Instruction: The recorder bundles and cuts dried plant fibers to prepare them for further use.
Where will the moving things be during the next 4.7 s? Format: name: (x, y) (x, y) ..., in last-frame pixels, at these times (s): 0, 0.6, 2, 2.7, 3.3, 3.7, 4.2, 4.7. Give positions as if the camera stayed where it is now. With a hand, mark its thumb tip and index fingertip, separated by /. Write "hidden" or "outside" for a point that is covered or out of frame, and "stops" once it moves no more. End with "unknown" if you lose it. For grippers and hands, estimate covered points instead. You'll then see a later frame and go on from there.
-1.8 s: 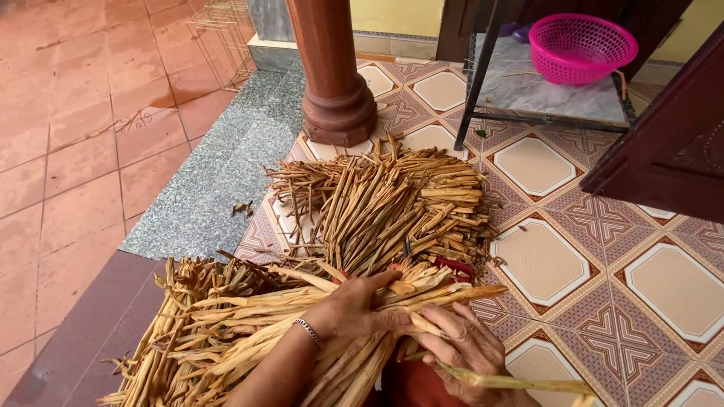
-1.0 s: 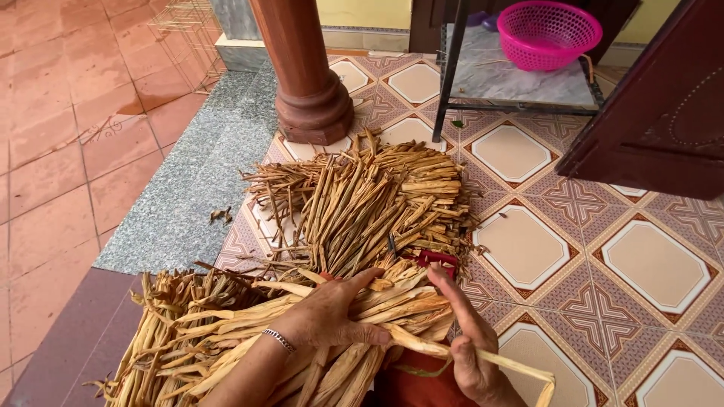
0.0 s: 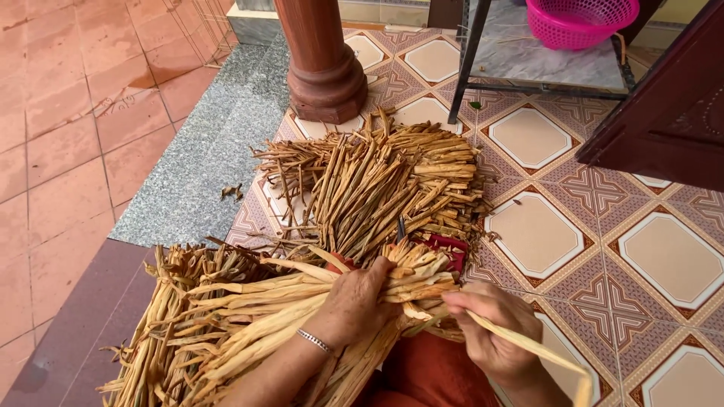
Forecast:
large bundle of pale dried stalks: (311, 322) (311, 324) (291, 322) (310, 320) (301, 321) (299, 315) (300, 317) (296, 324)
long pale dried strand: (515, 338) (505, 328) (402, 275) (397, 320) (389, 291) (392, 284) (390, 276) (396, 273)
left hand: (400, 310)/(387, 269) (405, 309)/(387, 280) (278, 264)/(275, 243) (347, 263)/(331, 239) (379, 271)/(372, 279) (379, 267)/(379, 275) (387, 271)/(381, 266) (388, 270)/(397, 275)
right hand: (458, 311)/(459, 295) (443, 290)/(441, 284) (374, 270)/(362, 263) (382, 311)/(392, 297) (390, 303)/(398, 298) (390, 289)/(401, 291) (387, 292)/(389, 282) (395, 286)/(401, 282)

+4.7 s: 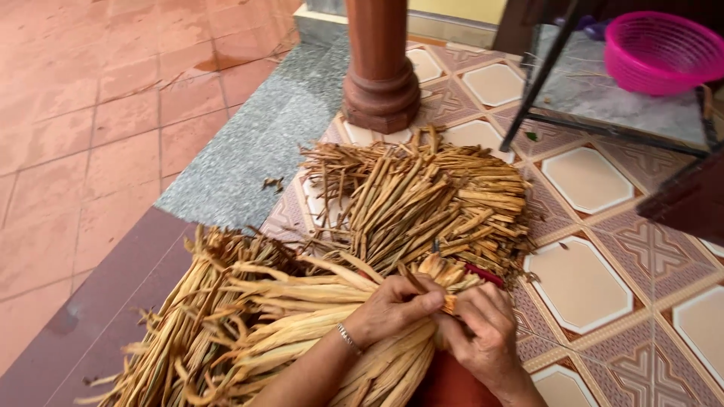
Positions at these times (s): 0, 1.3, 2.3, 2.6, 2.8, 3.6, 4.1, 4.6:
large bundle of pale dried stalks: (334, 333) (339, 331) (351, 342) (350, 315) (364, 262) (368, 249) (371, 278) (362, 273)
long pale dried strand: (443, 301) (442, 321) (434, 319) (448, 287) (472, 214) (446, 172) (430, 191) (399, 179)
left hand: (438, 298)/(445, 304) (438, 323)/(424, 315) (386, 371)/(380, 292) (401, 347)/(387, 262) (409, 287)/(390, 186) (395, 284)/(349, 187) (426, 326)/(355, 252) (390, 283)/(333, 227)
right hand: (439, 314)/(447, 311) (456, 319)/(462, 326) unknown

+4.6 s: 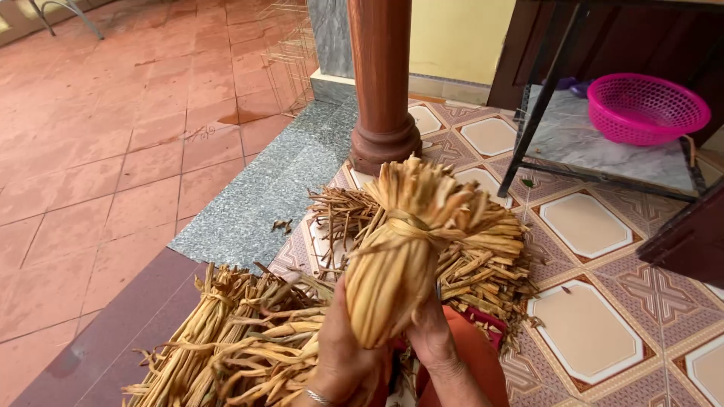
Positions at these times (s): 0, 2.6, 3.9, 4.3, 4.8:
large bundle of pale dried stalks: (373, 317) (296, 291) (323, 270) (341, 304) (361, 352)
long pale dried strand: (409, 227) (309, 237) (407, 193) (448, 261) (482, 333)
dried strand with a brown tip: hidden (457, 210) (393, 330) (399, 376) outside
left hand: (399, 327)/(347, 270) (311, 350)/(301, 315) (341, 290)/(333, 238) (369, 341)/(362, 265) (402, 395)/(388, 308)
right hand: (418, 312)/(412, 269) (450, 219)/(454, 219) (386, 306)/(374, 299) (385, 361)/(382, 342) (391, 381)/(399, 373)

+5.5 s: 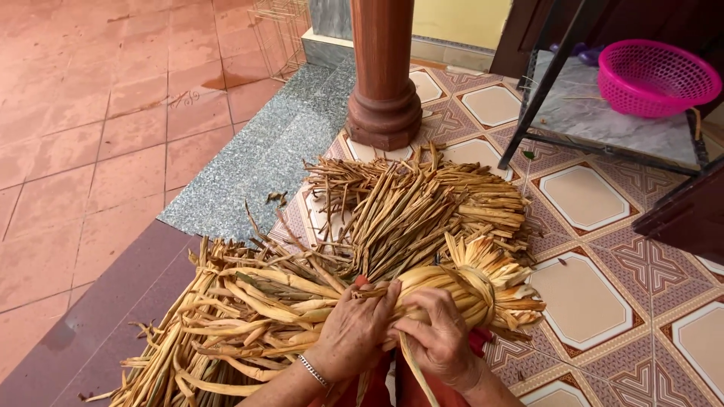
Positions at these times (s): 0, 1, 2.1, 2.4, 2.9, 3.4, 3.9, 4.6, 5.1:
dried strand with a brown tip: (407, 350) (389, 290) (393, 300) (398, 299) (403, 334) (404, 288) (403, 321) (393, 321) (394, 338)
left hand: (393, 335)/(394, 274) (399, 296)/(398, 293) (384, 322)/(383, 286) (377, 330)/(382, 296) (394, 330)/(393, 321) (395, 317)/(395, 312) (391, 312)/(377, 309) (388, 305)/(393, 309) (388, 332)/(392, 327)
right hand: (386, 330)/(397, 324) (394, 322)/(399, 305) (390, 318)/(392, 301) (393, 315)/(394, 303) (390, 323)/(395, 310) (390, 327)/(402, 322) (398, 329)/(410, 310) (394, 329)/(402, 318) (417, 346)/(404, 334)

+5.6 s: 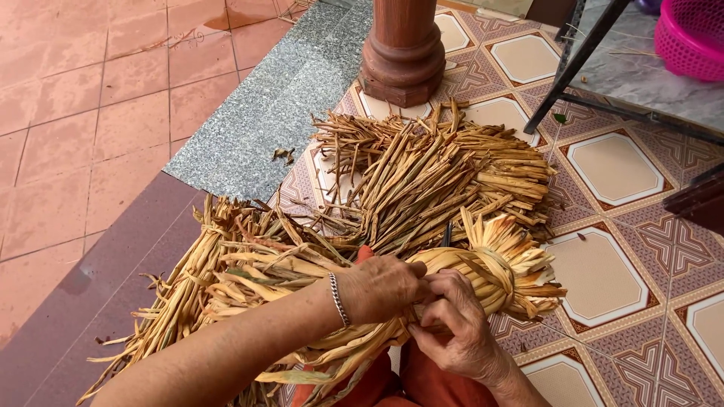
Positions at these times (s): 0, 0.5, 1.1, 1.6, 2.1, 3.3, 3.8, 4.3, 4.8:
large bundle of pale dried stalks: (373, 300) (376, 294) (401, 293) (50, 306) (199, 303) (225, 308) (224, 305) (214, 311) (195, 319)
long pale dried strand: (500, 272) (505, 271) (502, 261) (181, 167) (225, 232) (254, 238) (253, 236) (239, 233) (218, 236)
dried strand with a brown tip: (414, 314) (424, 312) (424, 303) (85, 283) (206, 288) hidden hidden hidden hidden
left hand: (410, 311)/(425, 294) (415, 316)/(417, 292) (404, 322)/(412, 255) (65, 313)/(36, 259) (209, 310)/(180, 279) (268, 279)/(229, 248) (255, 265)/(223, 240) (267, 315)/(228, 275) (234, 313)/(219, 273)
right hand: (414, 328)/(430, 322) (446, 321)/(450, 315) (460, 292)/(464, 282) (434, 270)/(439, 269) (415, 236)/(417, 234) (418, 239)/(419, 235) (430, 249)/(431, 243) (454, 253)/(453, 246) (463, 253)/(461, 245)

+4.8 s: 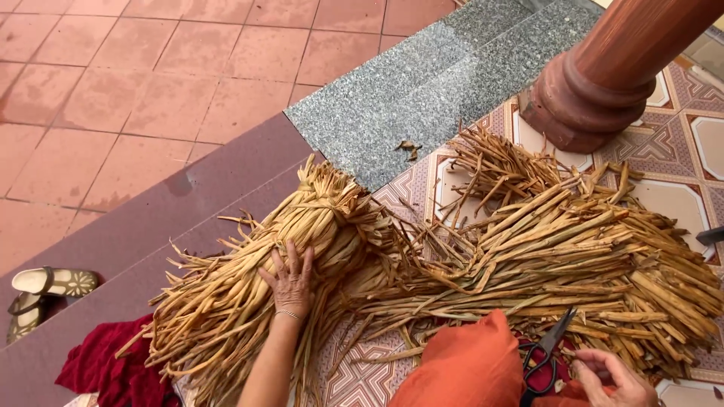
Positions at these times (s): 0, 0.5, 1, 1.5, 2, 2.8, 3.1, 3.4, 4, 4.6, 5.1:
large bundle of pale dried stalks: (266, 271) (259, 255) (283, 201) stops
long pale dried strand: (322, 209) (318, 191) (305, 202) stops
black scissors: (545, 353) (545, 353) (545, 353) (545, 353) (558, 357) (559, 368) (589, 378) outside outside outside outside
handful of loose dried stalks: (543, 254) (543, 254) (543, 254) (543, 254) (548, 289) (541, 276) (548, 274) (585, 285) (579, 306) (579, 306) (542, 287)
few pale dried stalks: hidden hidden hidden hidden hidden hidden hidden hidden (594, 373) (591, 382) (513, 302)
left hand: (303, 286)/(308, 244) (292, 253)/(304, 225) (426, 252)/(420, 230) (482, 288)/(459, 233) (479, 307)/(489, 282) (509, 284)/(505, 270) (514, 275)/(520, 264) (572, 304)/(566, 291) (593, 376)/(588, 382) (590, 382)/(582, 392) (518, 323)/(505, 312)
right hand: (581, 364)/(581, 353) (588, 375)/(593, 366) (538, 368)/(540, 368) (502, 382)/(514, 377) (493, 381)/(510, 377) (511, 367)/(539, 366) (532, 377)/(545, 373) outside outside outside outside

